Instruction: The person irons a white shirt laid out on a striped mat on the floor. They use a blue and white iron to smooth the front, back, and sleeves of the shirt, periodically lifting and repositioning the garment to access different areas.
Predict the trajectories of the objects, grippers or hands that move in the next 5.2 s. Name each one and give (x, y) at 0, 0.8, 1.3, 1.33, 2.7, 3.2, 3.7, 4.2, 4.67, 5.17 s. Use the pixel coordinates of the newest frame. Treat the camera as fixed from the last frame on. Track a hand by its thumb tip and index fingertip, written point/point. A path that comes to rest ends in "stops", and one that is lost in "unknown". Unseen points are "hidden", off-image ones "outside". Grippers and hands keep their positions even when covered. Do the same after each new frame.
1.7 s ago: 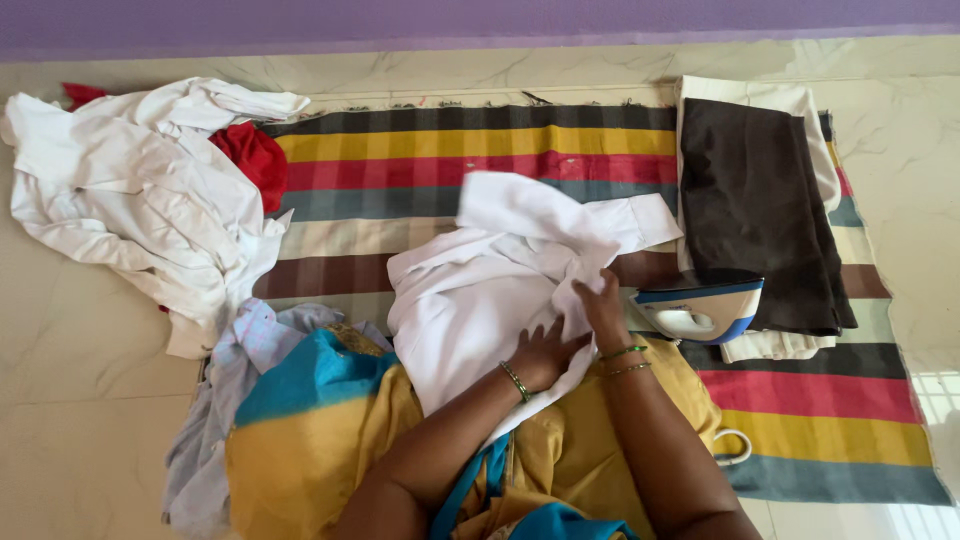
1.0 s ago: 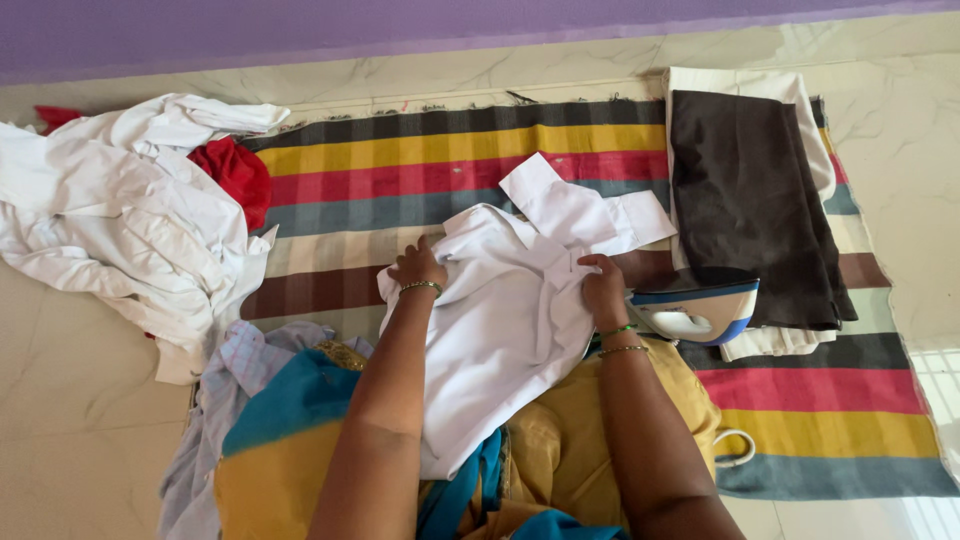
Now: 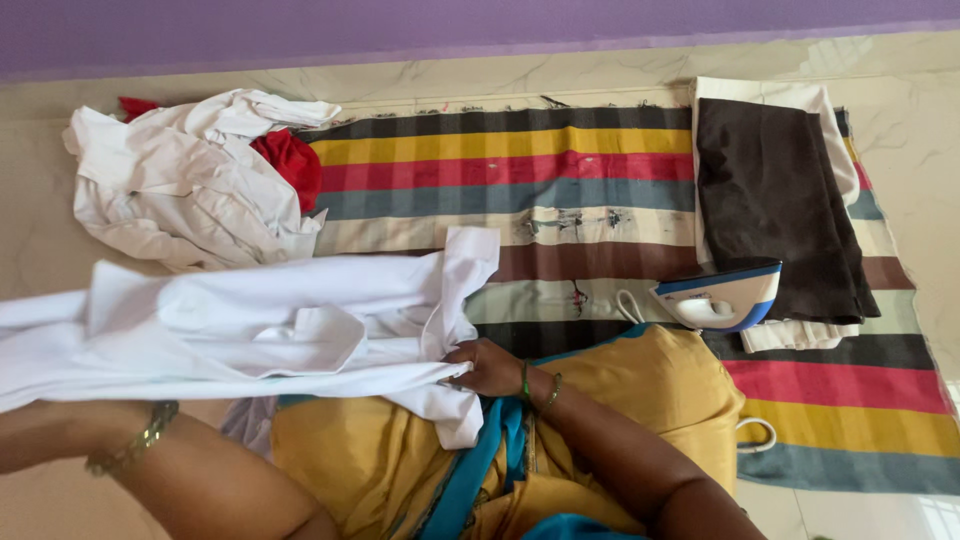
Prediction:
white long-sleeved shirt: (255, 333) (505, 234) (511, 231) (510, 231) (510, 213) (515, 213) (521, 209) (527, 209) (522, 210) (499, 224)
left hand: (181, 241)/(153, 245) (467, 171)/(450, 135) (409, 269)/(383, 260) (409, 268)/(382, 259) (405, 256)/(405, 276) (450, 283)/(442, 269) (469, 263)/(461, 273) (480, 277)/(462, 271) (398, 236)/(398, 231) (360, 262)/(359, 282)
right hand: (448, 384)/(438, 373) (617, 210)/(644, 199) (580, 279)/(606, 270) (580, 282)/(606, 271) (582, 253)/(604, 247) (557, 292)/(572, 294) (577, 266)/(579, 265) (560, 302)/(581, 298) (626, 255)/(618, 252) (589, 340)/(604, 333)

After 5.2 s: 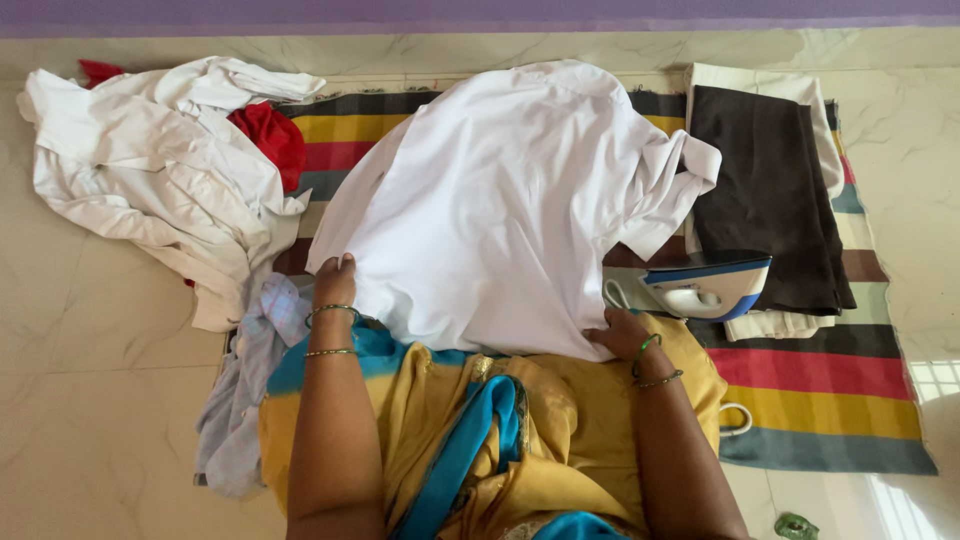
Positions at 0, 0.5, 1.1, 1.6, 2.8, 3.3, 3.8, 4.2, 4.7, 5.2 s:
white long-sleeved shirt: (498, 213) (519, 205) (523, 150) (513, 203) (501, 192) (507, 187) (498, 183) (498, 193) stops
blue and white iron: (710, 287) (710, 287) (710, 287) (710, 287) (710, 287) (710, 287) (710, 287) (711, 281) (667, 220) (511, 183)
left hand: (351, 251)/(350, 271) (370, 185)/(385, 190) (238, 148)/(262, 146) (385, 288)/(368, 284) (388, 272)/(376, 266) (513, 341)/(512, 312) (499, 335)/(486, 327) (502, 311)/(494, 294) (497, 347)/(492, 307) (493, 356)/(494, 304)
right hand: (586, 333)/(600, 325) (616, 226)/(607, 231) (789, 118)/(789, 110) (640, 262)/(652, 251) (549, 314)/(546, 272) (544, 337)/(538, 305) (631, 275)/(637, 262) (716, 294)/(745, 290) (683, 231)/(710, 223) (544, 214)/(564, 189)

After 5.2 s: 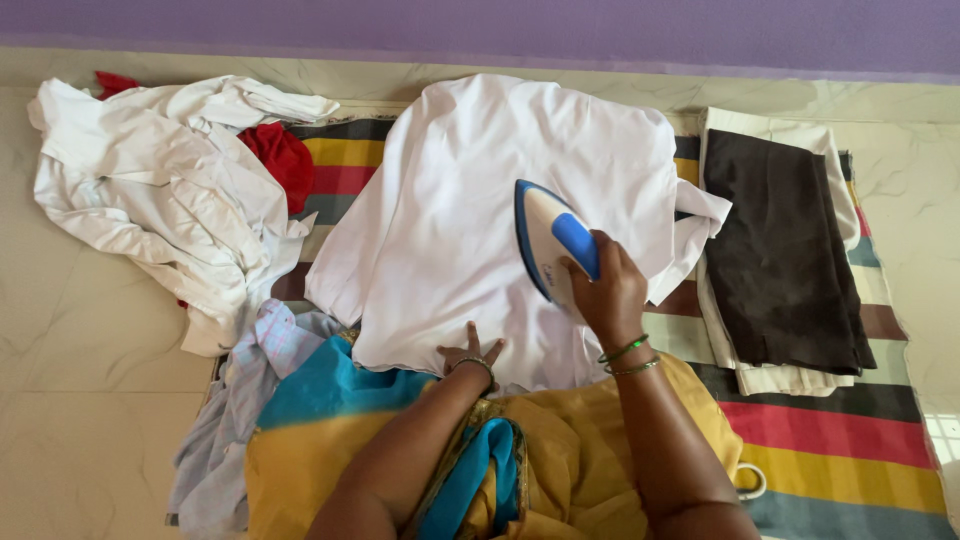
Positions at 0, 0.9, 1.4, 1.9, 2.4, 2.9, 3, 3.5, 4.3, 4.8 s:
blue and white iron: (557, 247) (536, 316) (520, 277) (508, 268) (533, 314) (557, 271) (559, 260) (560, 254) (561, 317) (566, 267)
left hand: (497, 394)/(500, 339) (487, 396)/(504, 344) (455, 386)/(501, 343) (459, 384)/(500, 341) (480, 371)/(506, 338) (461, 384)/(503, 344) (459, 384)/(502, 343) (455, 384)/(498, 345) (473, 376)/(506, 340) (464, 382)/(500, 346)
right hand: (568, 260)/(591, 236) (538, 310)/(560, 270) (531, 274)/(548, 238) (527, 266)/(540, 229) (551, 306)/(576, 272) (573, 260)/(598, 234) (575, 252)/(598, 228) (575, 251)/(598, 223) (572, 305)/(594, 270) (580, 265)/(606, 235)

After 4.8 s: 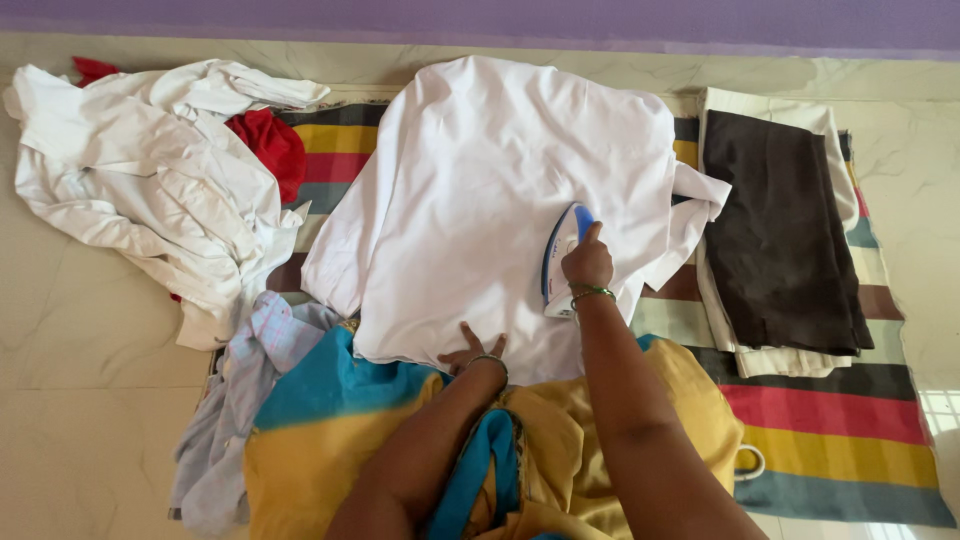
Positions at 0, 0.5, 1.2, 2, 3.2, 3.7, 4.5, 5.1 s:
blue and white iron: (567, 258) (568, 243) (559, 283) (562, 256) (565, 281) (564, 281) (568, 236) (565, 273)
left hand: (461, 372)/(497, 334) (464, 378)/(499, 338) (481, 366)/(503, 327) (509, 365)/(496, 316) (507, 355)/(502, 313) (508, 359)/(502, 318) (517, 363)/(500, 321) (508, 362)/(503, 317)
right hand: (578, 252)/(603, 222) (578, 234)/(602, 205) (573, 287)/(592, 247) (571, 250)/(593, 217) (577, 283)/(597, 245) (574, 280)/(596, 245) (580, 233)/(603, 202) (578, 271)/(598, 232)

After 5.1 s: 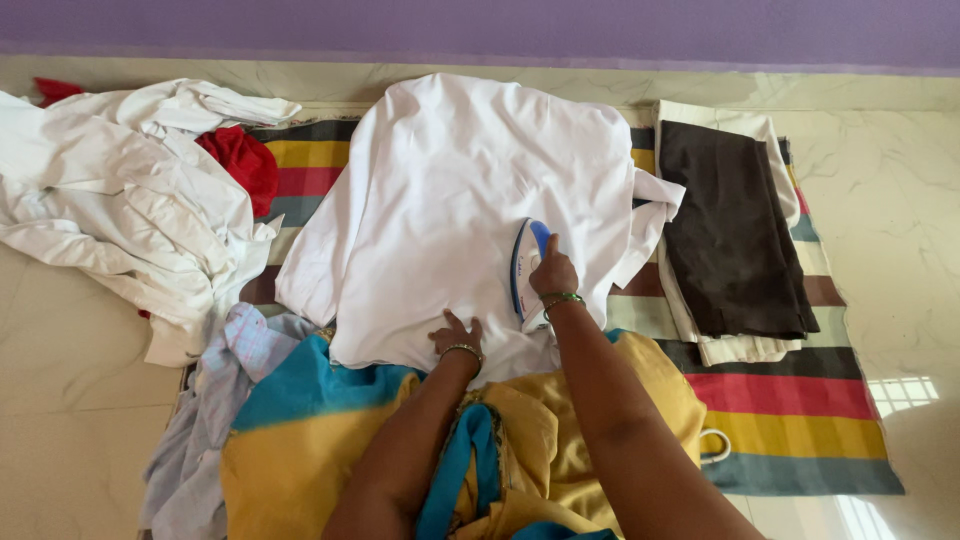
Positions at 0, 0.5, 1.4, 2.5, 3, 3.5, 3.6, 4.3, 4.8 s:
blue and white iron: (531, 272) (528, 288) (534, 248) (532, 282) (529, 289) (532, 254) (534, 247) (534, 242) (530, 286)
right hand: (543, 270)/(559, 233) (541, 290)/(556, 253) (542, 243)/(560, 215) (545, 281)/(559, 245) (540, 289)/(557, 255) (542, 252)/(559, 223) (542, 242)/(559, 215) (544, 240)/(559, 207) (547, 286)/(557, 250)

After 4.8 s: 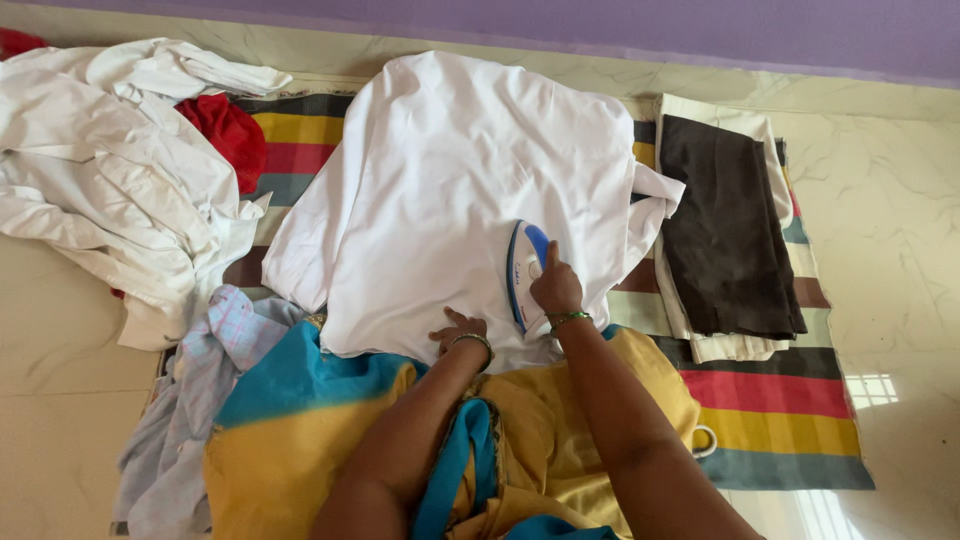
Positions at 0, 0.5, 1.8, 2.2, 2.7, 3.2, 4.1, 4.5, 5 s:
blue and white iron: (528, 276) (529, 269) (533, 251) (533, 275) (535, 266) (540, 233) (535, 245) (531, 276) (532, 265)
left hand: (475, 355)/(469, 317) (496, 358)/(474, 318) (501, 360)/(481, 324) (499, 351)/(476, 315) (504, 351)/(480, 317) (509, 360)/(485, 324) (489, 370)/(486, 330) (501, 360)/(479, 324) (501, 366)/(476, 323)
right hand: (546, 277)/(558, 239) (540, 264)/(558, 232) (549, 248)/(563, 213) (549, 276)/(563, 239) (548, 266)/(565, 231) (549, 226)/(568, 199) (551, 245)/(560, 207) (550, 277)/(559, 239) (549, 264)/(559, 227)

